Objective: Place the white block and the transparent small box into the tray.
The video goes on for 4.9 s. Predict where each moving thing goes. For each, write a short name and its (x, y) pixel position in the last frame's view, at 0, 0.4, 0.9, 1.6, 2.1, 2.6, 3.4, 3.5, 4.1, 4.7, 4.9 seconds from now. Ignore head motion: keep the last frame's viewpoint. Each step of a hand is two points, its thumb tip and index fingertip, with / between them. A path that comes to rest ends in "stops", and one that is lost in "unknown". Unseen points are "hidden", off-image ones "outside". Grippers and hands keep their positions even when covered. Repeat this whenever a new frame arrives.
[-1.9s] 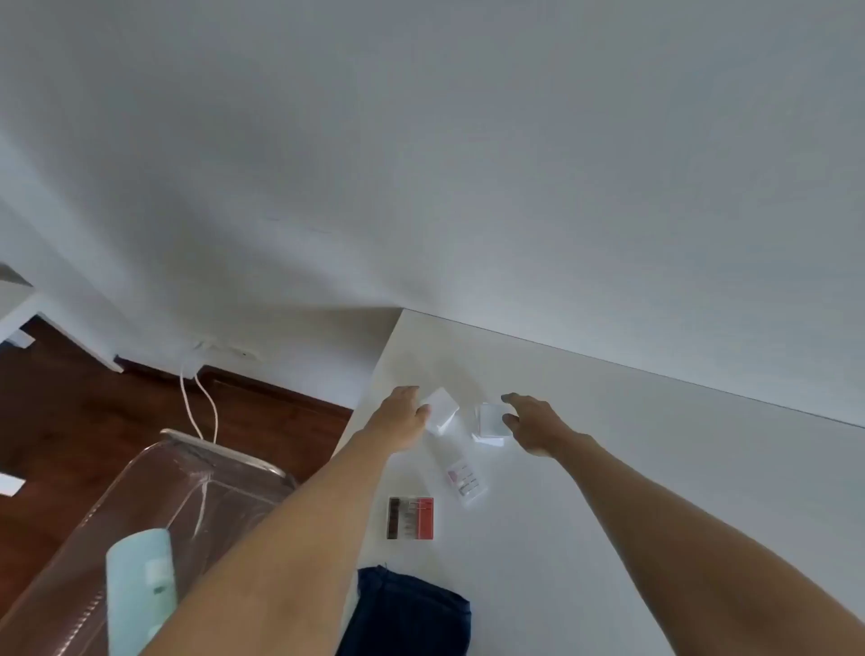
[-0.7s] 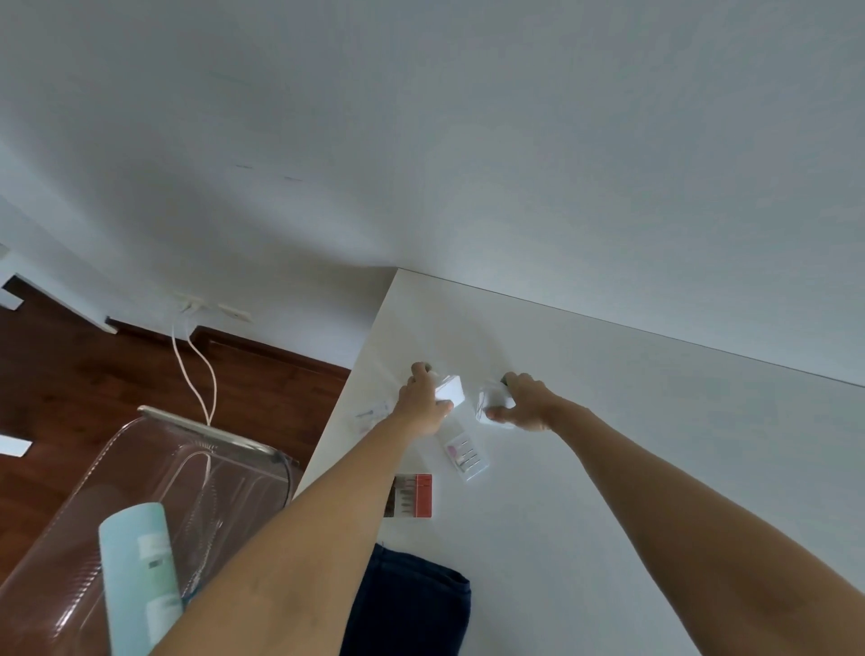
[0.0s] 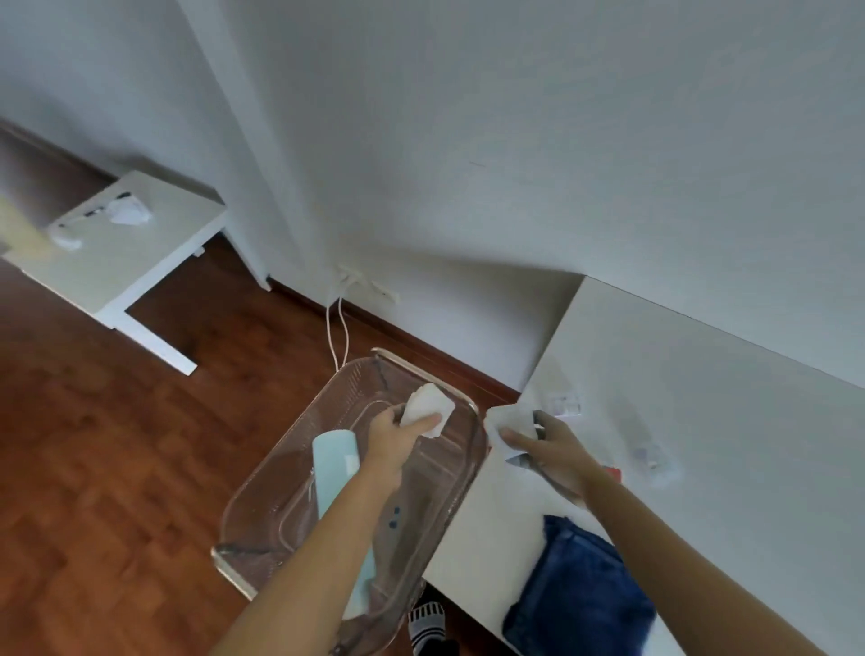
white block: (430, 407) (385, 415) (387, 411) (377, 403) stops
white block: (508, 427) (426, 441) (415, 431) (403, 415) stops
small clear plastic box: hidden (528, 454) (528, 454) (528, 454) (528, 454) (528, 454) (534, 456) (531, 459) (416, 445) stops
small box with red and black insert: (612, 475) (612, 475) (612, 475) (612, 475) (612, 475) (612, 475) (594, 487) (594, 487) (473, 455) (444, 454) (441, 451)
left hand: (439, 418)/(422, 411) (381, 420)/(378, 420) (376, 417)/(372, 416) (371, 387)/(377, 389) (359, 389)/(371, 390) (486, 454)/(476, 441) (539, 471)/(521, 437) (541, 477)/(520, 444) (421, 445)/(411, 442) (407, 444)/(403, 446) (409, 438)/(404, 438)
right hand: (499, 433)/(505, 424) (416, 442)/(427, 445) (404, 423)/(423, 438) (404, 415)/(406, 418) (405, 415)/(402, 416) (542, 485)/(537, 476) (592, 512)/(610, 470) (593, 513)/(609, 473) (483, 456)/(483, 457) (435, 461)/(447, 460) (445, 457)/(445, 452)

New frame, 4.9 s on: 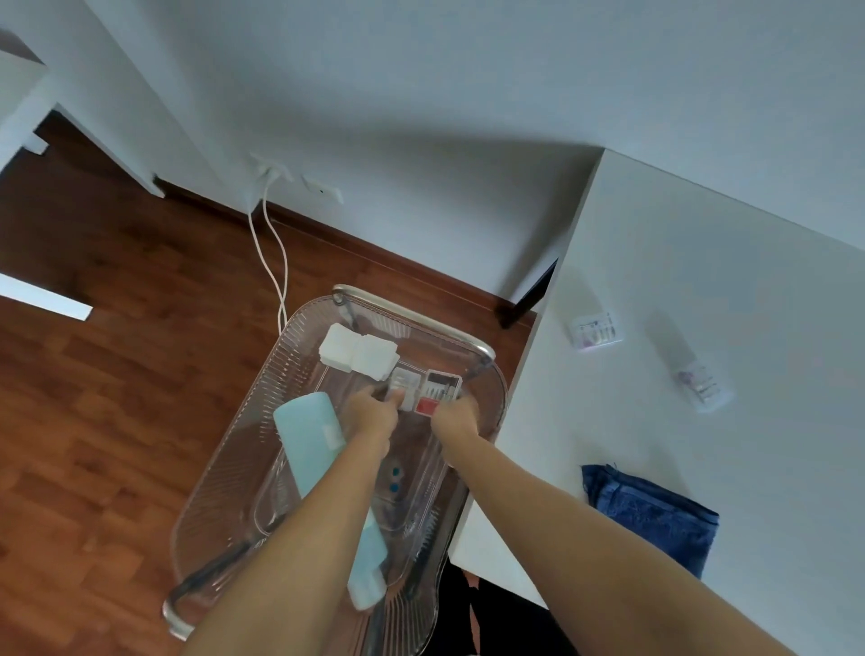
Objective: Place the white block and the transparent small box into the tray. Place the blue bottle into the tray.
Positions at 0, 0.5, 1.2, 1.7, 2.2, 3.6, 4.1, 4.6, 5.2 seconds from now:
small clear plastic box: (595, 331) (595, 331) (595, 331) (604, 328) (609, 346) (406, 381) stops
small clear plastic box: (703, 385) (703, 385) (703, 385) (709, 383) (693, 396) (441, 388) (433, 382) stops
light blue bottle: (316, 460) (316, 460) (316, 460) (316, 460) (316, 460) (316, 460) (316, 460) (316, 460) (330, 494)
left hand: (399, 388)/(390, 386) (394, 396)/(383, 379) (581, 349)/(571, 322) (614, 342)/(591, 310) (619, 360)/(603, 334) (398, 391)/(390, 388) (390, 380)/(386, 380) (311, 461)/(304, 445) (347, 543)/(344, 534)
right hand: (447, 405)/(445, 397) (442, 406)/(434, 402) (619, 405)/(606, 396) (719, 390)/(742, 373) (689, 407)/(713, 384) (448, 403)/(448, 406) (444, 395)/(448, 396) (416, 455)/(419, 445) (370, 535)/(385, 534)

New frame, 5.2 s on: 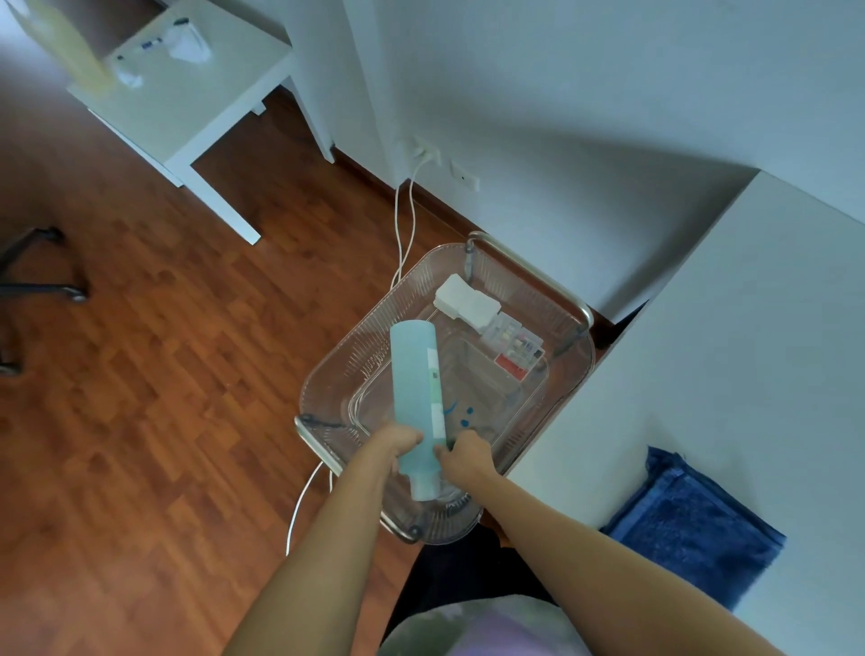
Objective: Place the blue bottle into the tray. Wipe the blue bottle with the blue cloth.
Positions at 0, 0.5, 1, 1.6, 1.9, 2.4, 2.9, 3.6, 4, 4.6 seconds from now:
light blue bottle: (418, 399) (422, 398) (402, 364) (406, 340) stops
dark blue cloth: (695, 533) (695, 533) (695, 533) (695, 533) (695, 533) (695, 533) (699, 578) (626, 521) (479, 385) (410, 360)
left hand: (419, 442)/(416, 439) (422, 416)/(419, 425) (381, 354)/(373, 371) (374, 307)/(375, 300) (375, 311)/(378, 298) (535, 437)/(517, 402) (660, 552)/(652, 496) (557, 479)/(545, 440) (396, 291)/(399, 255) (414, 296)/(414, 270)
right hand: (439, 443)/(449, 452) (440, 409)/(459, 429) (413, 338)/(430, 341) (423, 321)/(442, 323) (431, 331)/(440, 335) (637, 458)/(626, 441) (701, 544)/(719, 489) (634, 487)/(639, 491) (487, 374)/(506, 355) (421, 335)/(413, 321)

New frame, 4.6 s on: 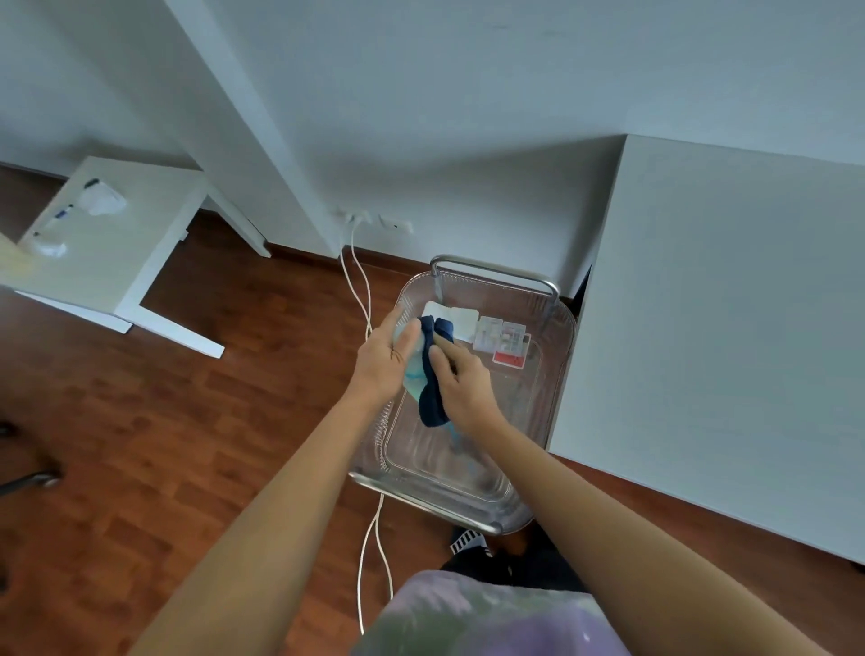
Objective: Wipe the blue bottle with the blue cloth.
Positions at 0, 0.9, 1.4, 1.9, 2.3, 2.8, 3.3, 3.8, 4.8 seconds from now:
light blue bottle: (415, 368) (405, 376) (400, 385) (404, 386) (394, 392) (385, 405) stops
dark blue cloth: (434, 372) (440, 407) (414, 378) (443, 372) (410, 376) (414, 403) (419, 404) (414, 405) (455, 435)
left hand: (414, 320)/(403, 302) (376, 342)/(370, 332) (382, 341)/(391, 339) (387, 341)/(374, 325) (398, 351)/(373, 332) (404, 366)/(377, 329) (407, 366)/(360, 350) (422, 387)/(386, 343) (391, 360)/(380, 343)
right hand: (433, 349)/(420, 343) (459, 378)/(461, 353) (411, 344)/(397, 345) (449, 349)/(432, 360) (403, 346)/(399, 360) (421, 379)/(409, 382) (430, 380)/(411, 375) (425, 373)/(408, 364) (458, 391)/(457, 409)

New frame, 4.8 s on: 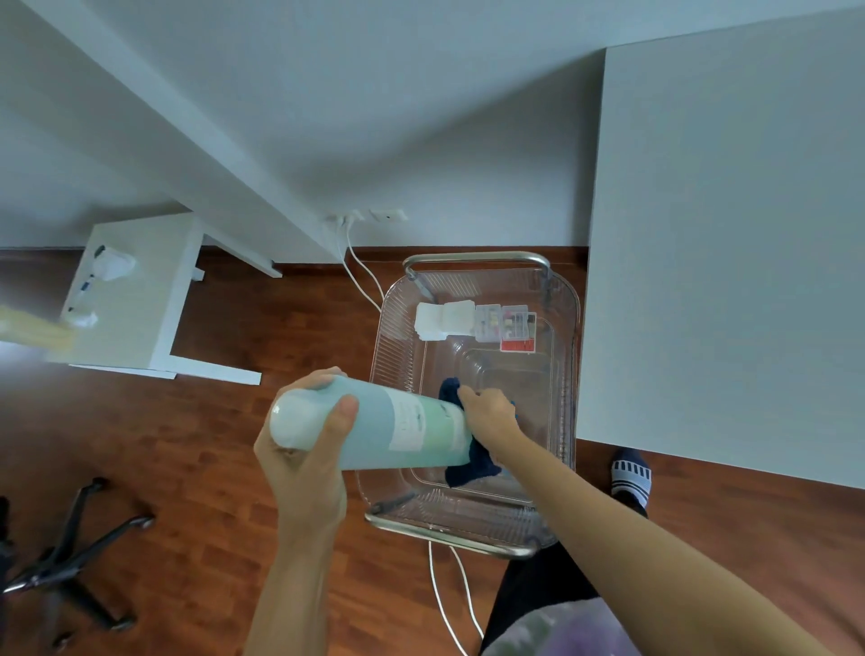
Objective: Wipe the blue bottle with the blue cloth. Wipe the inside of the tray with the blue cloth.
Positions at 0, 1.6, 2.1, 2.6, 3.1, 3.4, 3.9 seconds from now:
light blue bottle: (378, 425) (384, 404) (388, 400) (392, 396) (403, 354) (418, 343) (404, 338)
dark blue cloth: (470, 440) (489, 408) (446, 378) (483, 418) (517, 374) (497, 367) (507, 393)
left hand: (350, 399)/(338, 379) (322, 362)/(324, 358) unknown
right hand: (463, 392)/(464, 414) (491, 391)/(480, 384) (432, 374)/(422, 382) (483, 379)/(485, 401) (518, 349)/(528, 350) (505, 373)/(508, 354) (480, 434)/(483, 389)

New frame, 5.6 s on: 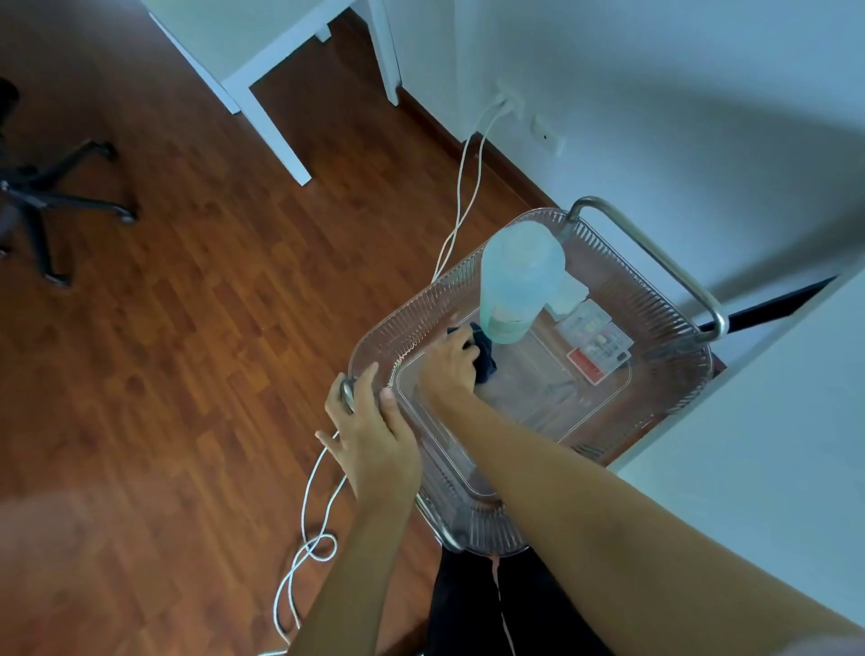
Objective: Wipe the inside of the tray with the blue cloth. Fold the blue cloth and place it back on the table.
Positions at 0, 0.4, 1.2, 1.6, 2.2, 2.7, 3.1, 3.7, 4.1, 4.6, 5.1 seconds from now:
dark blue cloth: (476, 354) (475, 379) (540, 451) (473, 416) (436, 435) (455, 387) (466, 436) (542, 449) (669, 534) outside outside
left hand: (381, 392)/(377, 368) (380, 391)/(378, 368) (378, 395)/(374, 371) (378, 393)/(373, 369) (373, 397)/(376, 372) (374, 397)/(377, 374) (377, 399)/(379, 375) (404, 407)/(368, 370) (691, 616)/(665, 527) (852, 576)/outside outside/(821, 654)
right hand: (437, 365)/(458, 344) (477, 410)/(458, 376) (544, 443)/(516, 456) (495, 411)/(496, 373) (474, 450)/(424, 435) (480, 418)/(452, 379) (500, 449)/(457, 428) (544, 461)/(535, 410) (682, 542)/(659, 475) outside outside

